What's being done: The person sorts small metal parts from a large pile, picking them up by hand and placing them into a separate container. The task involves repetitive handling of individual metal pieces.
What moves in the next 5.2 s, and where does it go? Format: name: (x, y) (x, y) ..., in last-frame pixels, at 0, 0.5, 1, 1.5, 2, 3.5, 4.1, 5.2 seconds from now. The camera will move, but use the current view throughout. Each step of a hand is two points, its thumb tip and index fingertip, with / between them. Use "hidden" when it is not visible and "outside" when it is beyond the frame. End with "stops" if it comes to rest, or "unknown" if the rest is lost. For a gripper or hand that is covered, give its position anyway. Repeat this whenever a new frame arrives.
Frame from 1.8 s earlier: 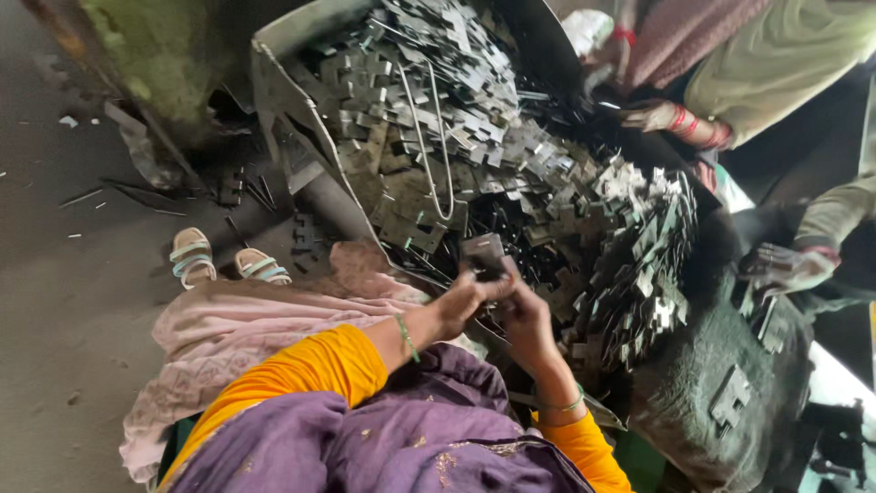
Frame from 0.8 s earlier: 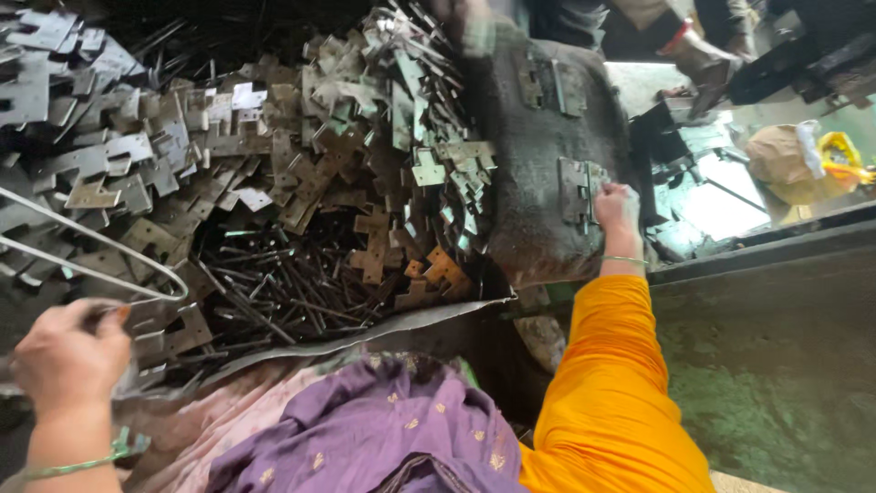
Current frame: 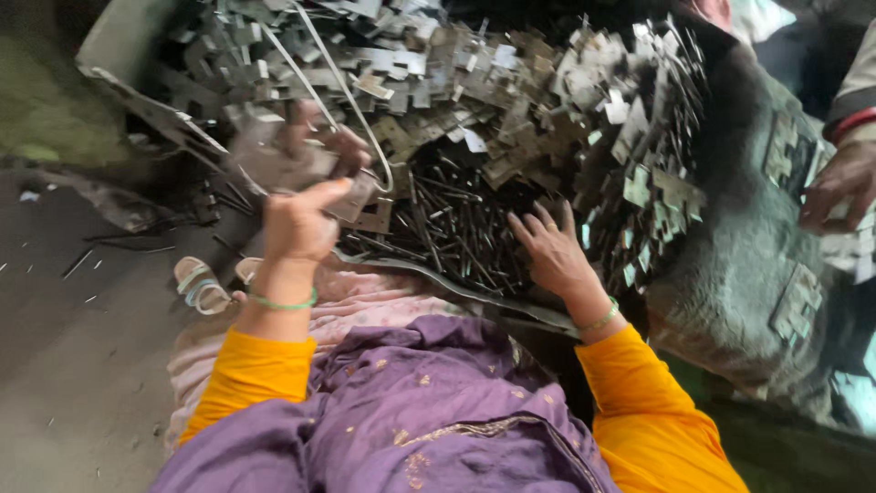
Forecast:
notched steel hinge plate: (304, 167) (429, 226) (462, 196) (422, 233) (747, 194) (761, 274) (761, 274) hidden
notched steel hinge plate: hidden hidden hidden hidden hidden (385, 180) (449, 243) (486, 224)
notched steel hinge plate: hidden hidden hidden hidden hidden (515, 251) (562, 257) (497, 234)
left hand: (347, 193)/(322, 133) (448, 226)/(458, 226) (471, 190)/(477, 185) (442, 193)/(470, 202) (343, 215)/(302, 201) (410, 200)/(416, 175) (457, 246)/(462, 243) (463, 244)/(461, 217)
right hand: (532, 251)/(512, 212) (501, 204)/(487, 167) unknown

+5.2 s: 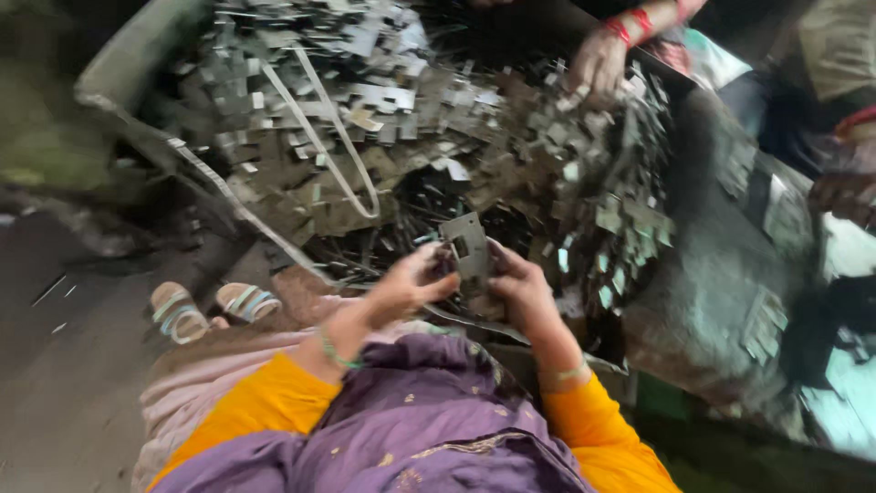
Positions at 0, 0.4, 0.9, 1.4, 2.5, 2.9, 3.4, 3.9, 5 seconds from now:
notched steel hinge plate: (463, 251) (752, 268) (715, 292) (715, 292) hidden hidden hidden hidden hidden
notched steel hinge plate: (474, 260) (752, 268) (715, 292) (715, 292) hidden hidden hidden hidden hidden
notched steel hinge plate: hidden hidden (435, 199) (352, 202) (405, 264) (538, 243) (719, 248) (711, 281) (711, 281)
notched steel hinge plate: hidden hidden hidden (532, 284) (443, 261) (538, 243) (719, 248) (711, 281) (711, 281)
notched steel hinge plate: hidden hidden hidden hidden hidden hidden (326, 197) (318, 203) (355, 263)
left hand: (441, 271)/(440, 244) (342, 232)/(349, 219) (380, 200)/(392, 191) (375, 226)/(379, 182) (396, 246)/(420, 242) (402, 264)/(385, 227) (340, 211)/(339, 208) (297, 158)/(300, 153) (372, 235)/(382, 227)
right hand: (488, 283)/(482, 245) (731, 282)/(766, 251) (600, 225)/(612, 199) (552, 275)/(541, 269) (462, 293)/(463, 251) (563, 267)/(561, 240) (693, 266)/(710, 238) (558, 212)/(564, 206) (490, 288)/(489, 254)

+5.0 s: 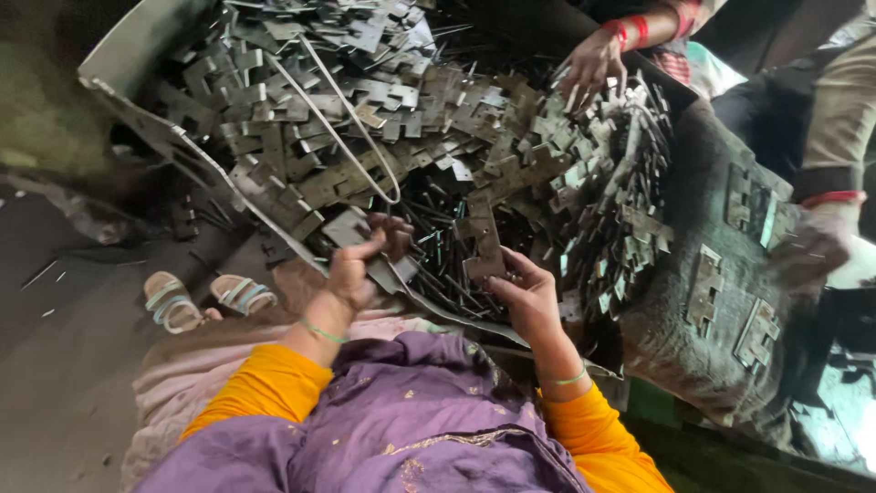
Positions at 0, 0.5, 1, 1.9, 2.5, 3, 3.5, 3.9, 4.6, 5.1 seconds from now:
notched steel hinge plate: (364, 246) (453, 252) (723, 291) (712, 279) (712, 279) (712, 279) hidden hidden hidden hidden
notched steel hinge plate: (482, 240) (457, 251) (723, 291) (712, 279) (712, 279) (712, 279) hidden hidden hidden hidden
notched steel hinge plate: hidden hidden hidden (404, 188) (411, 224) (429, 272) (622, 227) (652, 245) (706, 277) (706, 277)
notched steel hinge plate: hidden hidden hidden hidden (545, 242) (472, 248) (622, 227) (652, 245) (706, 277) (706, 277)
notched steel hinge plate: hidden hidden hidden hidden hidden hidden hidden hidden (339, 190) (417, 230)
notched steel hinge plate: hidden hidden hidden hidden hidden hidden hidden hidden (548, 201) (525, 262)
left hand: (378, 222)/(389, 216) (434, 257)/(414, 224) (318, 224)/(305, 215) (407, 204)/(405, 193) (423, 222)/(429, 214) (414, 239)/(441, 237) (368, 238)/(338, 216) (326, 218)/(318, 213) (336, 211)/(320, 178) (423, 232)/(421, 226)
right hand: (491, 281)/(492, 248) (485, 282)/(482, 246) (705, 283)/(738, 253) (545, 194)/(536, 175) (558, 252)/(568, 229) (477, 267)/(479, 232) (625, 254)/(637, 226) (681, 251)/(700, 224) (547, 209)/(547, 188) (549, 274)/(542, 249)

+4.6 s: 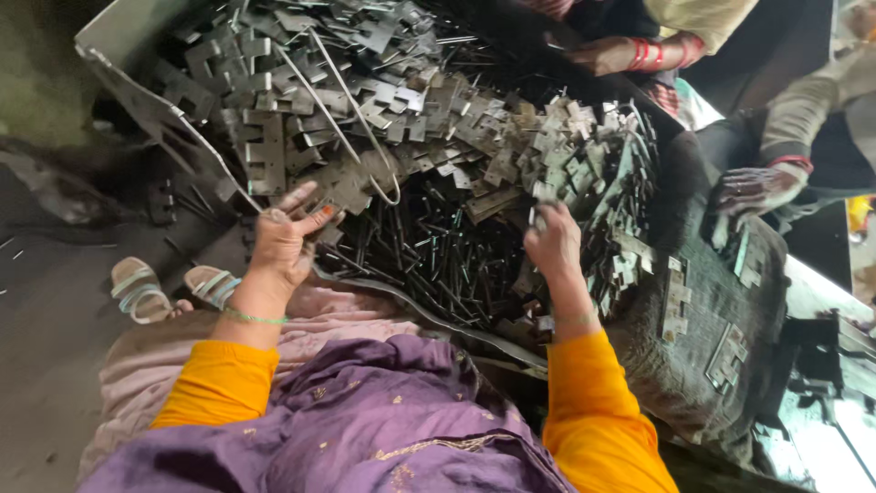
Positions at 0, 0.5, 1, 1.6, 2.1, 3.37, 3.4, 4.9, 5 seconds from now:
notched steel hinge plate: (335, 192) (407, 238) (386, 220) (385, 231) (365, 269) (712, 310) (709, 308) (702, 330) (702, 330)
notched steel hinge plate: (537, 219) (512, 276) (539, 272) (537, 270) (448, 244) (712, 310) (709, 308) (702, 330) (702, 330)
notched steel hinge plate: hidden hidden hidden hidden hidden (371, 208) (373, 209) (403, 264) (408, 270)
notched steel hinge plate: hidden hidden hidden hidden hidden hidden hidden (504, 268) (496, 297)
left hand: (331, 212)/(316, 178) (414, 240)/(412, 234) (396, 240)/(388, 221) (383, 243)/(383, 238) (358, 239)/(378, 227) (354, 235)/(354, 196) (356, 237)/(359, 201) (412, 264)/(413, 261) (418, 268)/(418, 267)
right hand: (535, 227)/(537, 207) (534, 290)/(529, 265) (553, 273)/(567, 257) (552, 264)/(561, 252) (451, 255)/(457, 214) (716, 332)/(730, 309) (711, 325)/(723, 303) (540, 260)/(549, 240) (526, 287)/(531, 260)

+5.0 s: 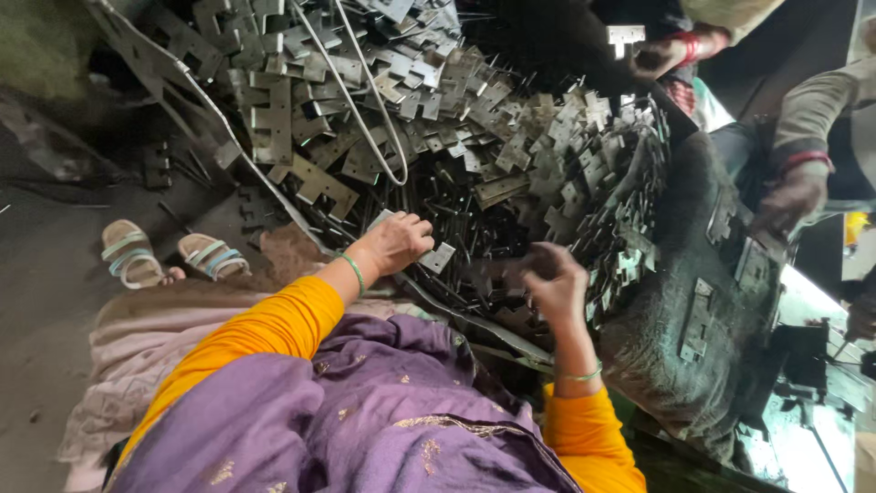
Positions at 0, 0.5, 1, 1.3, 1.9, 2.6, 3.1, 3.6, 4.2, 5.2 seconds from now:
notched steel hinge plate: (415, 242) (352, 201) (456, 230) (604, 244) (679, 318) stops
notched steel hinge plate: (501, 274) (502, 254) (459, 233) (604, 244) (679, 318) stops
notched steel hinge plate: hidden hidden hidden hidden (383, 182) (363, 229) (357, 200) (437, 233) (513, 268) (716, 340)
notched steel hinge plate: hidden hidden hidden hidden hidden (525, 235) (522, 268) (441, 235) (513, 268) (716, 340)
left hand: (421, 244)/(421, 243) (373, 178)/(378, 171) (461, 248)/(444, 226) (350, 207)/(342, 185) (392, 193)/(391, 189) (365, 239)/(379, 221) (364, 181)/(377, 184) (449, 251)/(443, 245) (369, 173)/(383, 152) (387, 250)/(406, 240)
right hand: (527, 269)/(534, 243) (520, 277)/(518, 253) (464, 272)/(467, 245) (596, 274)/(613, 253) (541, 257)/(546, 234) (541, 252)/(541, 237) (541, 260)/(540, 241) (461, 277)/(456, 239) (525, 292)/(516, 268) (702, 341)/(729, 321)

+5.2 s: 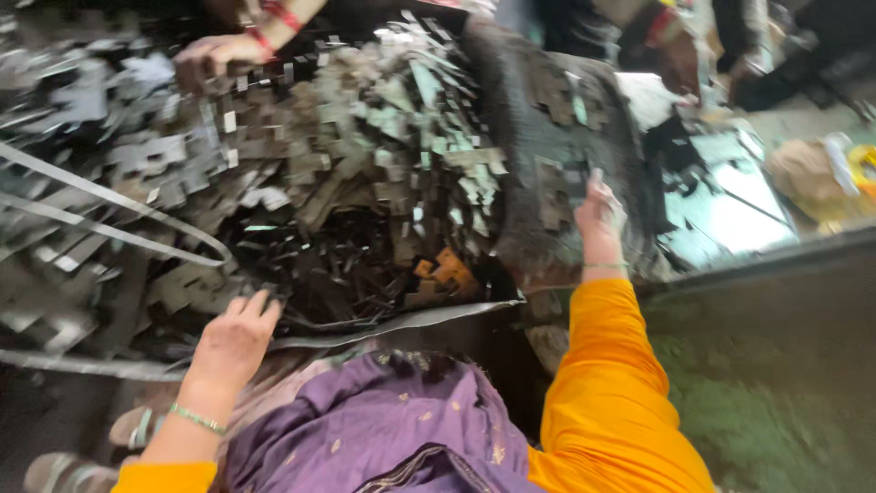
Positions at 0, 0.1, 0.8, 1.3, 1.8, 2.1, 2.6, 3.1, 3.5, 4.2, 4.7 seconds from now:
notched steel hinge plate: (597, 189) (582, 182) (579, 201) stops
notched steel hinge plate: (597, 189) (582, 182) (579, 201) stops
notched steel hinge plate: hidden hidden (176, 270) (173, 263) (245, 278) (322, 323) (228, 332) (333, 294) (490, 179) (601, 209) (601, 209)
notched steel hinge plate: hidden hidden hidden (383, 268) (401, 256) (397, 258) (357, 281) (339, 295) (490, 179) (601, 209) (601, 209)
notched steel hinge plate: hidden hidden hidden hidden hidden hidden hidden hidden (224, 319) (221, 292) (290, 285)
left hand: (259, 329)/(271, 306) (257, 331)/(273, 310) (222, 249)/(194, 245) (150, 269)/(141, 271) (289, 303)/(271, 269) (335, 327)/(331, 320) (233, 290)/(243, 282) (330, 314)/(313, 299) (246, 330)/(229, 327) (140, 294)/(188, 280) (279, 296)/(285, 272)
right hand: (589, 196)/(598, 164) (577, 194)/(581, 172) (377, 215)/(376, 196) (403, 262)/(397, 232) (426, 260)/(416, 245) (418, 268)/(402, 244) (380, 290)/(369, 248) (368, 305)/(351, 268) (502, 211)/(508, 182) (443, 207)/(456, 205) (407, 230)/(420, 227)

